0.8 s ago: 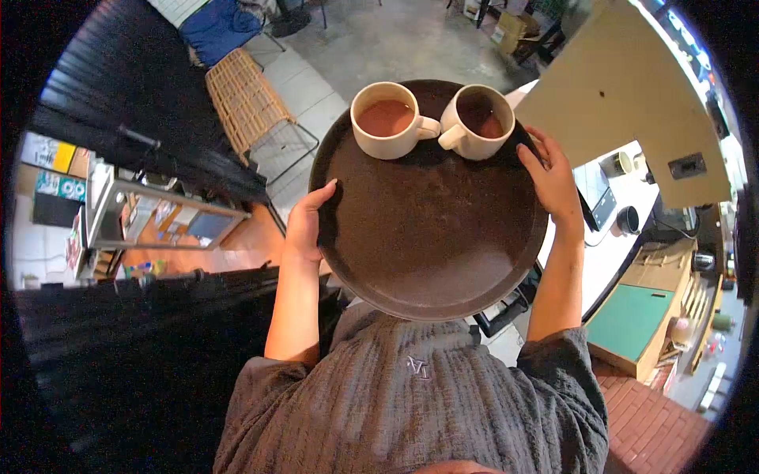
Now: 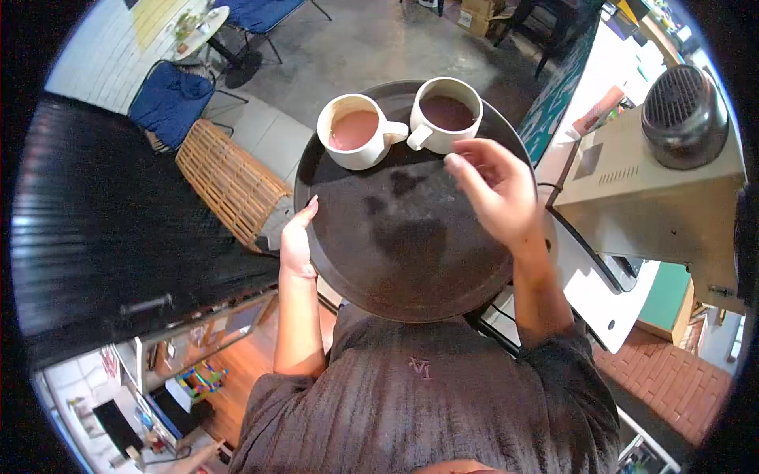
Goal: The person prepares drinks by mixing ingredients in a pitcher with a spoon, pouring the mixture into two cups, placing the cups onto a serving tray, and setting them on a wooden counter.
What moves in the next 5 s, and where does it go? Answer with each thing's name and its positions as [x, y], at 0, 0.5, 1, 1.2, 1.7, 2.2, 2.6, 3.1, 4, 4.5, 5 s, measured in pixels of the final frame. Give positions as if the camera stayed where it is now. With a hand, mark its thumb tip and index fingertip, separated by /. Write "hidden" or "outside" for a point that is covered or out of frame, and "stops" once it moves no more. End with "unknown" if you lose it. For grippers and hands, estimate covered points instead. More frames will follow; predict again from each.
round dark brown serving tray: [414, 201] [340, 110] [378, 28] outside outside outside outside outside outside outside outside
white mug with dark drink: [446, 115] [381, 49] outside outside outside outside outside outside outside stops
white mug with pinkish drink: [353, 132] [315, 57] outside outside outside outside outside outside outside outside hidden
left hand: [311, 204]/[327, 194] [272, 103]/[289, 101] [317, 19]/[332, 20] outside outside outside outside outside outside outside outside
right hand: [455, 163]/[458, 149] [335, 61]/[341, 58] outside outside outside outside outside outside outside outside unknown

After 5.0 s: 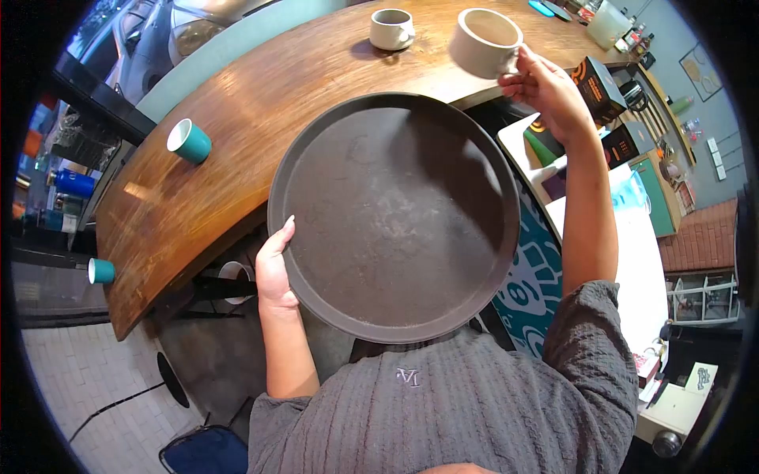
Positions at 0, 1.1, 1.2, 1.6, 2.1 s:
round dark brown serving tray: [394, 218] [337, 136] [337, 134] [327, 132] [323, 114]
white mug with pinkish drink: [485, 43] [508, 13] stops
left hand: [289, 222]/[310, 209] [261, 181]/[269, 170] [261, 180]/[270, 169] [248, 173]/[249, 171] [236, 161]/[229, 169]
right hand: [521, 49]/[510, 67] [517, 18]/[512, 25] [518, 18]/[512, 25] [515, 10]/[514, 19] [413, 133]/[401, 109]

